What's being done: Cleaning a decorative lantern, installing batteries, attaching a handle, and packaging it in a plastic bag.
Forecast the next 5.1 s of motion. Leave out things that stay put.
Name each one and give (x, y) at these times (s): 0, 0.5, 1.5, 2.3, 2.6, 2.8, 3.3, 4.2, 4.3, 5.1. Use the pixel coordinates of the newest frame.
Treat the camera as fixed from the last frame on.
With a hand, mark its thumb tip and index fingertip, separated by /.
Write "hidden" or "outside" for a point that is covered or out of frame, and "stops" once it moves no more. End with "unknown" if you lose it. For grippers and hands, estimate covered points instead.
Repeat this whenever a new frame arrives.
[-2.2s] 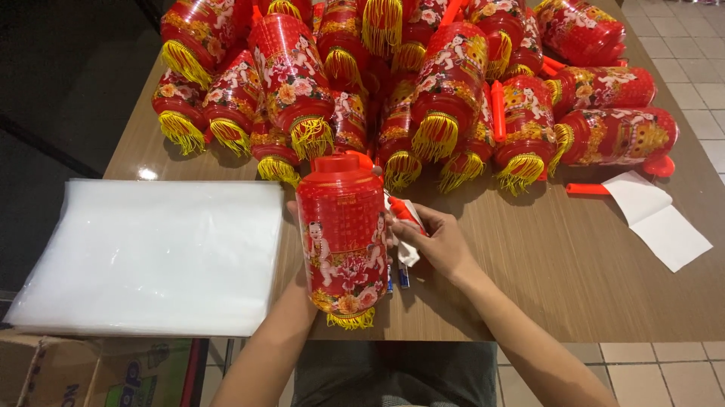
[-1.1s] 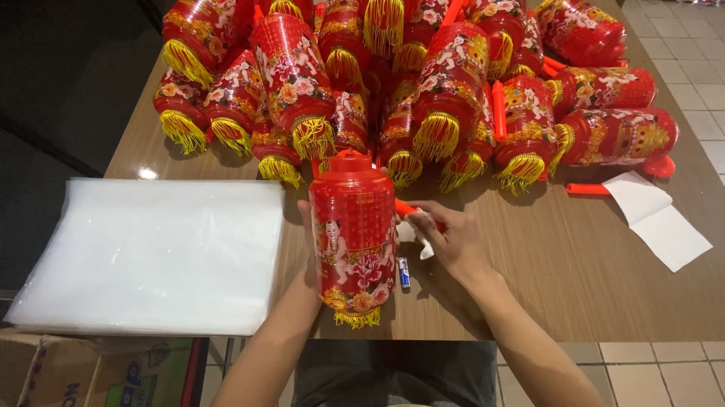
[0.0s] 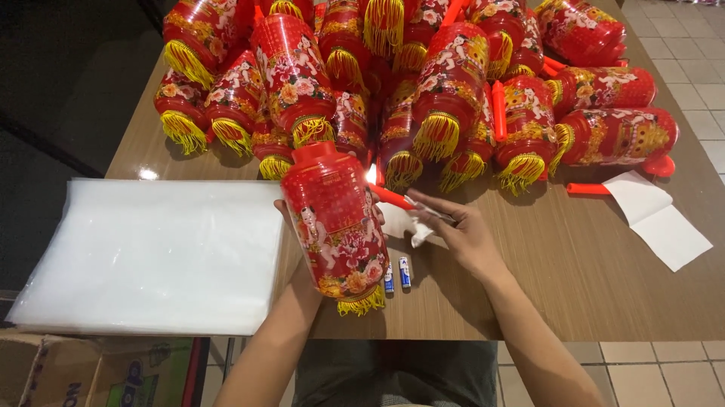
red decorative lantern with yellow tassel: (335, 226) (343, 230) (354, 223) (350, 230) (358, 221) (324, 211) stops
red plastic handle tube: (399, 201) (394, 223) (401, 215) (477, 193) (475, 198) (465, 206) (456, 215) stops
crumpled white tissue: (426, 220) (424, 235) (456, 214) (466, 221) stops
left hand: (316, 233)/(345, 233) (314, 233)/(344, 233) (333, 189)/(368, 200) (363, 275)/(364, 200) (373, 271)/(380, 178) (432, 236)/(439, 172) (428, 217)/(427, 198) (425, 222)/(415, 199) stops
right hand: (417, 215)/(412, 191) (400, 243)/(405, 225) (430, 223)/(452, 191) (477, 206)/(478, 183) (477, 200)/(471, 187) (469, 215)/(469, 196) (469, 219)/(462, 205) (454, 232)/(478, 200) (464, 229)/(470, 208) (448, 226)/(465, 193)

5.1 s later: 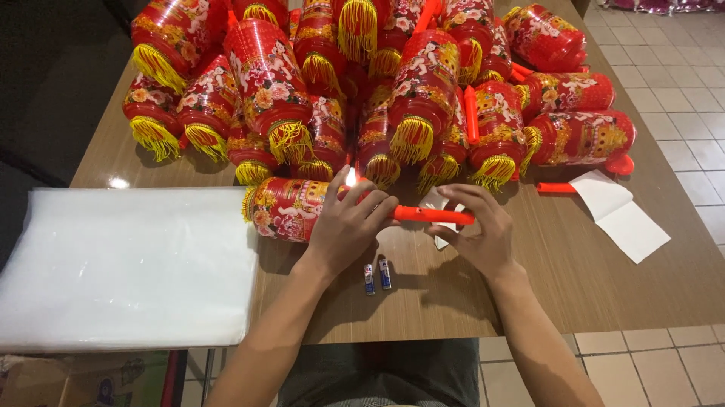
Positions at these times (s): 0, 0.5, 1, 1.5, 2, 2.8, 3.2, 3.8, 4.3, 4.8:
red plastic handle tube: (435, 216) (446, 192) (411, 221) (401, 221) (399, 229) (389, 213) (389, 217) (401, 228) (439, 203) (453, 197)
blue and white AA battery: (384, 274) (384, 274) (384, 274) (384, 274) (463, 215) hidden hidden hidden hidden hidden
blue and white AA battery: (369, 279) (369, 279) (369, 279) (369, 279) (369, 279) (369, 279) (393, 257) (439, 219) (462, 187) (465, 176)
left hand: (402, 219)/(393, 200) (402, 219)/(393, 199) (414, 240)/(417, 216) (404, 235)/(403, 208) (405, 238)/(398, 225) (393, 223)/(389, 211) (393, 225)/(388, 215) (407, 236)/(402, 223) (382, 205)/(395, 192) (381, 196)/(390, 184)
right hand: (425, 223)/(441, 190) (452, 201)/(458, 199) (406, 237)/(419, 225) (386, 289)/(389, 262) (457, 223)/(493, 207) (401, 237)/(404, 226) (397, 267)/(388, 250) (421, 231)/(429, 207) (453, 201)/(438, 191) (454, 188)/(444, 175)

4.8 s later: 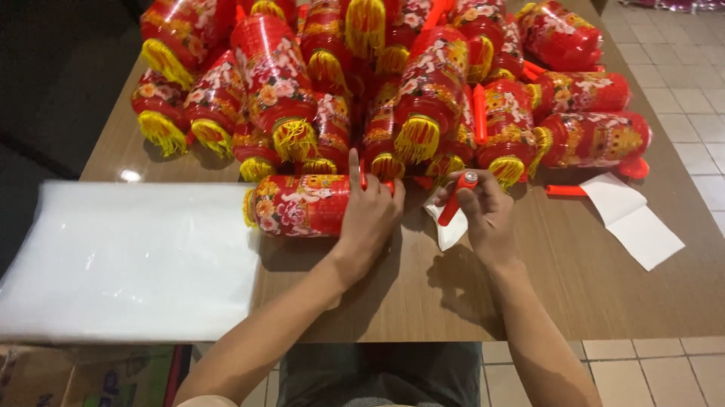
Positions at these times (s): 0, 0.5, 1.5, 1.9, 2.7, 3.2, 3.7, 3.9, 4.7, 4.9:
red plastic handle tube: (457, 199) (470, 191) (460, 208) (456, 211) (452, 214) (450, 211) (449, 208) (442, 207) (442, 212) (434, 207)
left hand: (384, 196)/(394, 184) (423, 191)/(425, 194) (414, 207)/(427, 188) (411, 206)/(429, 186) (414, 213)/(427, 197) (409, 212)/(424, 195) (406, 209)/(420, 195) stops
right hand: (458, 189)/(449, 176) (466, 183)/(463, 171) (436, 211)/(441, 195) (437, 210)/(439, 201) (429, 216)/(432, 199) (428, 213)/(437, 198) (428, 212)/(435, 197) (425, 209)/(432, 195) (421, 216)/(433, 201) (426, 206)/(428, 199)

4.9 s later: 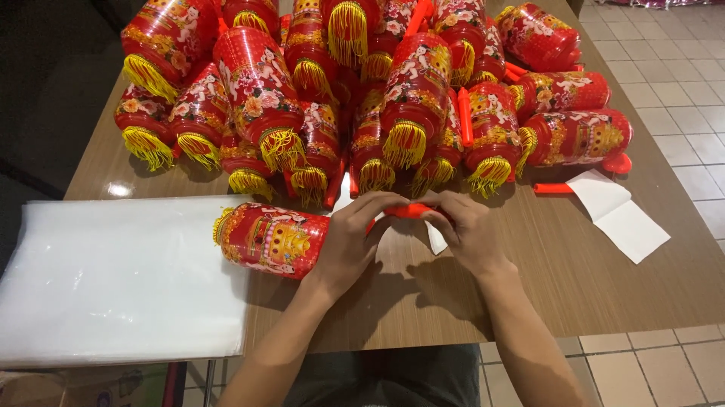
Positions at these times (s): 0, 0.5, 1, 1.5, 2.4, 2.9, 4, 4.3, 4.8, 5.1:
red decorative lantern with yellow tassel: (275, 241) (275, 241) (275, 241) (275, 241) (275, 241) (275, 241) (298, 240) (326, 219) (369, 212) (359, 212)
red plastic handle tube: (424, 211) (428, 212) (432, 213) (431, 211) (429, 209) (429, 211) (425, 214) (435, 194) (441, 192) (436, 187)
left hand: (393, 217)/(410, 200) (394, 217)/(409, 200) (395, 215)/(408, 199) (395, 214)/(404, 199) (397, 213)/(405, 199) (397, 218)/(406, 201) (308, 299)/(317, 209) (322, 268)/(319, 177) (343, 208)/(363, 169) (319, 179)/(362, 179)
right hand: (416, 210)/(417, 203) (414, 216)/(416, 203) (412, 224)/(420, 195) (414, 218)/(422, 195) (413, 223)/(424, 195) (414, 222)/(420, 199) (423, 226)/(424, 204) (442, 209)/(423, 202) (451, 192)/(420, 193) (445, 186)/(421, 192)

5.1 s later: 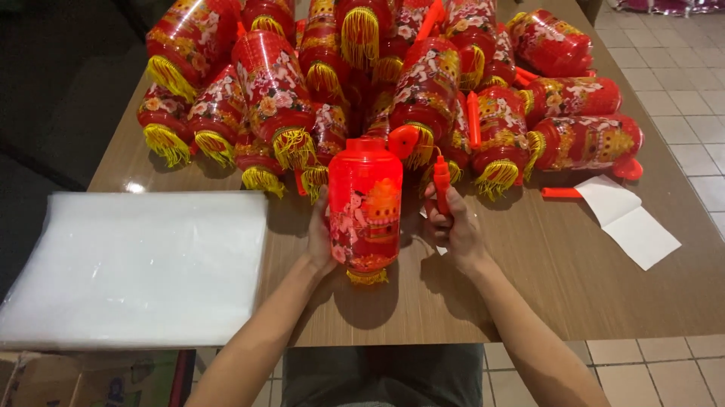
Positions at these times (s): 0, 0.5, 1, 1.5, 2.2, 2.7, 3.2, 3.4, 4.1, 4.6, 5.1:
left hand: (328, 176)/(369, 178) (321, 182)/(372, 181) (321, 185)/(363, 182) (318, 186)/(358, 182) stops
right hand: (451, 187)/(427, 192) (447, 188)/(424, 195) (449, 187)/(431, 203) (446, 189)/(428, 201) (444, 187)/(426, 203) (446, 189)/(427, 207) (439, 192)/(424, 202) (441, 192)/(426, 202) (442, 191)/(427, 209) (445, 192)/(431, 211) (447, 191)/(433, 214)

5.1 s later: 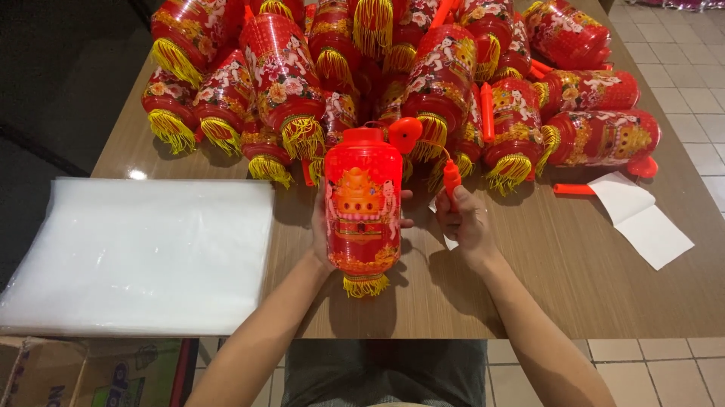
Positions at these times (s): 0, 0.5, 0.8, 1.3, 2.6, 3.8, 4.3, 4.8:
red decorative lantern with yellow tassel: (364, 208) (365, 203) (368, 204) (367, 204) (337, 205) (296, 207) stops
red plastic handle tube: (453, 185) (452, 184) (454, 183) (454, 181) (450, 195) (431, 213) stops
left hand: (325, 180)/(389, 176) (326, 179)/(378, 171) (327, 179)/(375, 172) (327, 179)/(375, 171) (352, 243)/(343, 174) (413, 225)/(400, 208) stops
right hand: (459, 186)/(444, 210) (459, 186)/(443, 208) (462, 185)/(444, 206) (459, 185)/(443, 205) (443, 202)/(444, 188) (430, 221)/(430, 206) (428, 221)/(428, 207) (431, 214)/(432, 204)

